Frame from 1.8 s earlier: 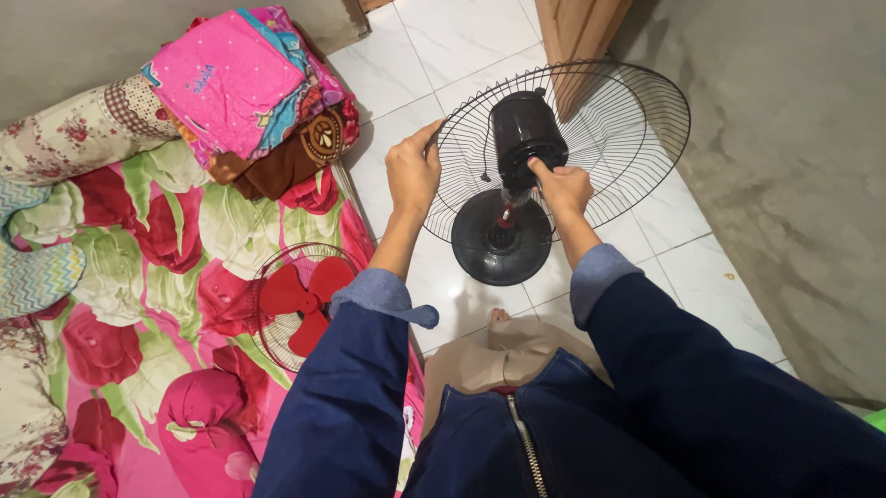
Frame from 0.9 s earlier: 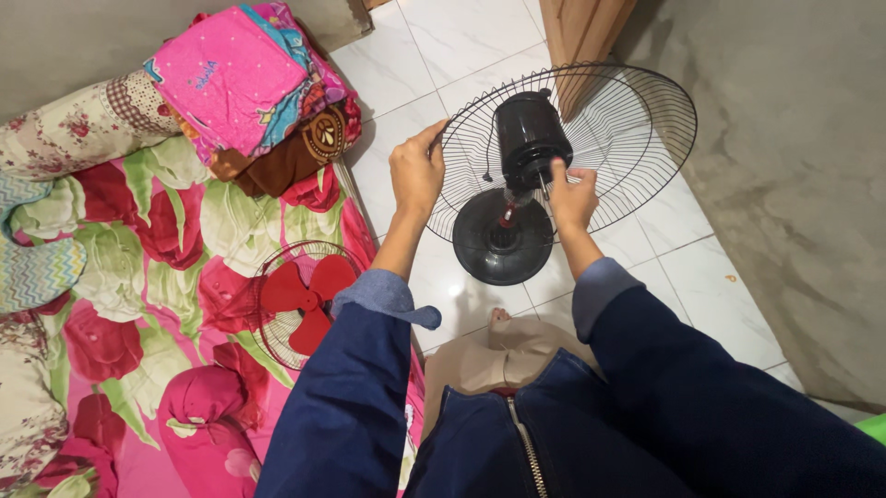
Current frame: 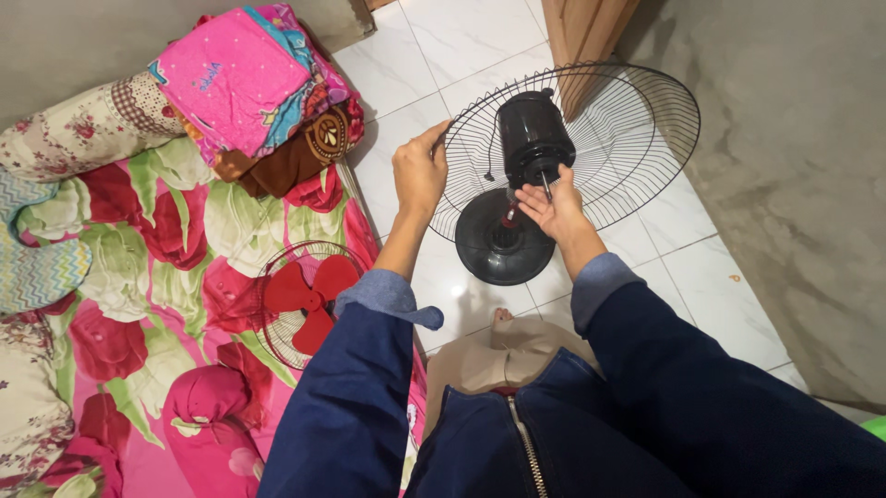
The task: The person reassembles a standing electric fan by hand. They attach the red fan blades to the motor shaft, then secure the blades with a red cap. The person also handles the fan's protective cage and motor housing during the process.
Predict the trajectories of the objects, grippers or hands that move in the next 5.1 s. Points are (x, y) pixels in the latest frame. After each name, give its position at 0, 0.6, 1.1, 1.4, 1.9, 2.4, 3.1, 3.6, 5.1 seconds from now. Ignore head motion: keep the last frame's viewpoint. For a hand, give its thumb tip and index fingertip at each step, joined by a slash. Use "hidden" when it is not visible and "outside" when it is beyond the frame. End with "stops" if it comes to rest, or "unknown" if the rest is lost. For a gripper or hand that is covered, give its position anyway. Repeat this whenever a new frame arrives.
right hand: (564, 164)/(533, 185) (539, 166)/(568, 169) (529, 167)/(564, 166) (556, 158)/(543, 182) (559, 170)/(549, 186) (520, 172)/(560, 159) (551, 159)/(536, 185) (544, 158)/(545, 189) (562, 161)/(556, 183)

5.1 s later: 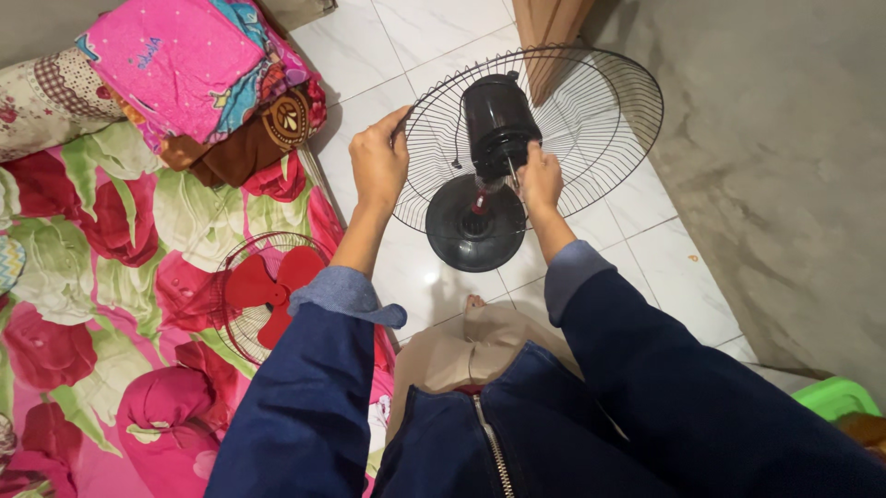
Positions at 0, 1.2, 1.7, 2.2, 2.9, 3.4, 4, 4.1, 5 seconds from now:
right hand: (533, 143)/(528, 166) (529, 152)/(499, 170) (491, 157)/(530, 154) (514, 140)/(501, 171) (515, 147)/(537, 159) (491, 156)/(523, 169) (532, 147)/(492, 168) (531, 147)/(489, 167) (495, 152)/(524, 165)

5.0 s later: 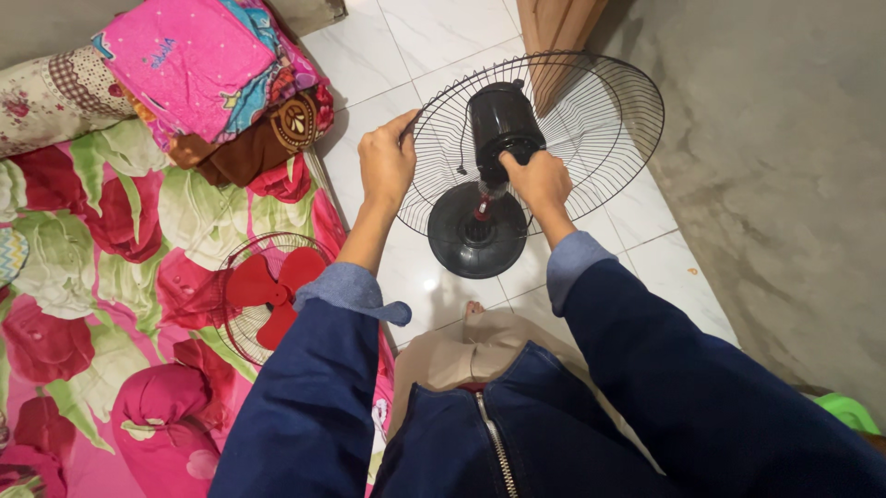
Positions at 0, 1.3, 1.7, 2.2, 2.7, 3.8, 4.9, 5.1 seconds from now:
right hand: (501, 157)/(528, 170) (533, 147)/(519, 175) (500, 164)/(537, 171) (505, 158)/(535, 167) (528, 146)/(514, 177) (502, 157)/(535, 167) (532, 145)/(512, 178) (532, 145)/(512, 177)

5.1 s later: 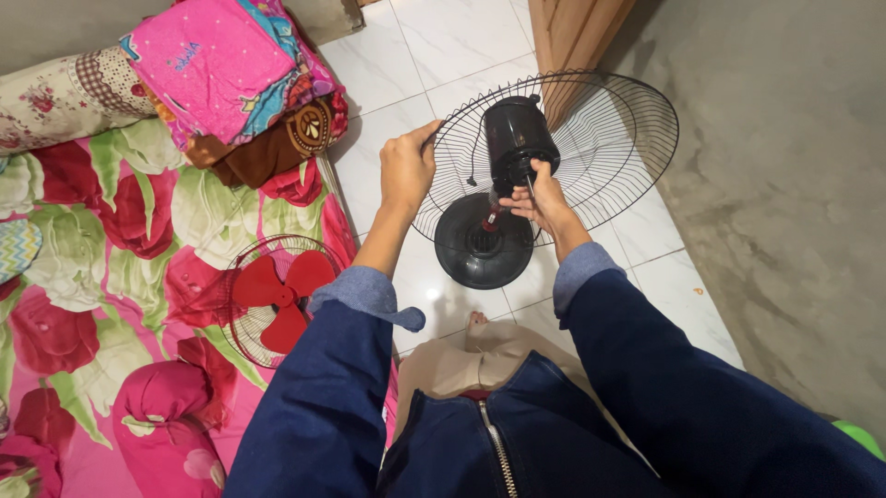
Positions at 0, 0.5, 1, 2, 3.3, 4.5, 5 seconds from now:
black plastic cage lock nut: (526, 170) (525, 169) (530, 165) (529, 163) (545, 153) hidden hidden
black standing fan with rear wire cage: (523, 148) (523, 148) (522, 145) (521, 144) (550, 137) stops
left hand: (429, 141)/(439, 119) (430, 143)/(439, 121) (432, 140)/(439, 117) (428, 140)/(439, 116) (409, 179)/(402, 166) (299, 312)/(286, 297) (305, 331)/(308, 325)
right hand: (539, 158)/(517, 189) (543, 157)/(515, 191) (530, 163)/(548, 172) (516, 161)/(541, 175) (555, 164)/(552, 160) (339, 248)/(332, 248) (338, 247)/(334, 248)

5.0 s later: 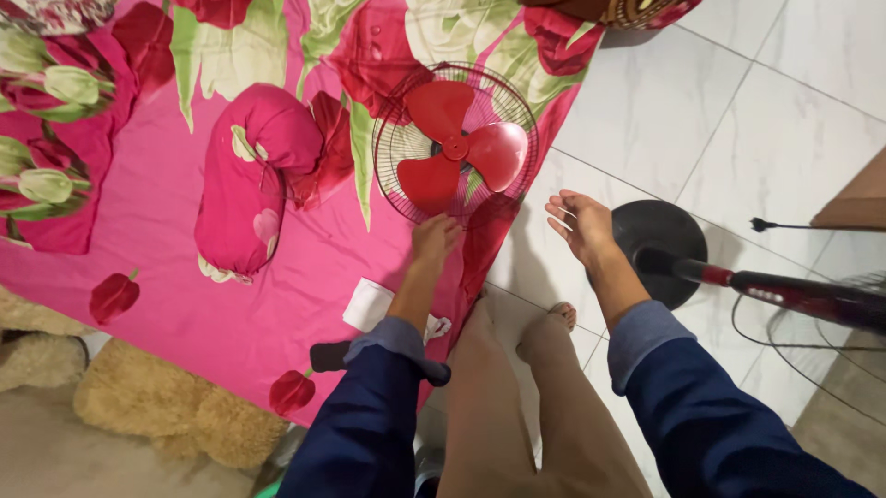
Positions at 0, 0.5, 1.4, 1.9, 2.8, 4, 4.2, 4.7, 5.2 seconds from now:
red three-blade fan propeller: (455, 145) (455, 145) (454, 148) (451, 141) (459, 143) (572, 175) (593, 199) (647, 225) (718, 296)
left hand: (443, 220)/(447, 213) (438, 219)/(442, 219) (432, 210)/(436, 209) (427, 206)/(428, 199) (413, 218)/(418, 207) (443, 197)/(456, 190) (458, 200)/(471, 195) (518, 204)/(519, 199) (659, 290)/(665, 265)
right hand: (571, 201)/(562, 193) (544, 177)/(532, 176) (525, 172)/(518, 182) (507, 180)/(512, 177) (539, 179)/(544, 171) (637, 251)/(649, 227) (641, 265)/(646, 240) (669, 295)/(672, 279) (698, 354)/(711, 336)

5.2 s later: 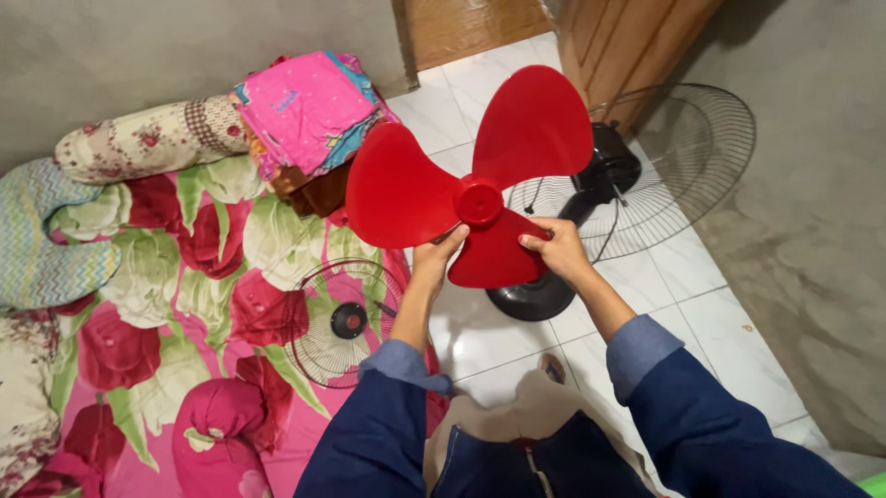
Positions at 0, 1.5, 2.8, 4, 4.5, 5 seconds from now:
red three-blade fan propeller: (479, 202) (588, 229) (575, 234) (587, 277) (586, 279) (580, 267)
black standing fan with rear wire cage: (606, 166) (606, 166) (586, 169) (602, 193) (601, 199) (596, 190)
left hand: (463, 230)/(459, 218) (562, 253)/(547, 238) (576, 116)/(585, 91) (579, 185)/(601, 164) (582, 199)/(606, 171) (576, 182)/(597, 159)
right hand: (523, 238)/(518, 224) (599, 241)/(596, 228) (589, 248)/(589, 227) (621, 281)/(605, 268) (609, 288)/(603, 273) (595, 278)/(598, 261)

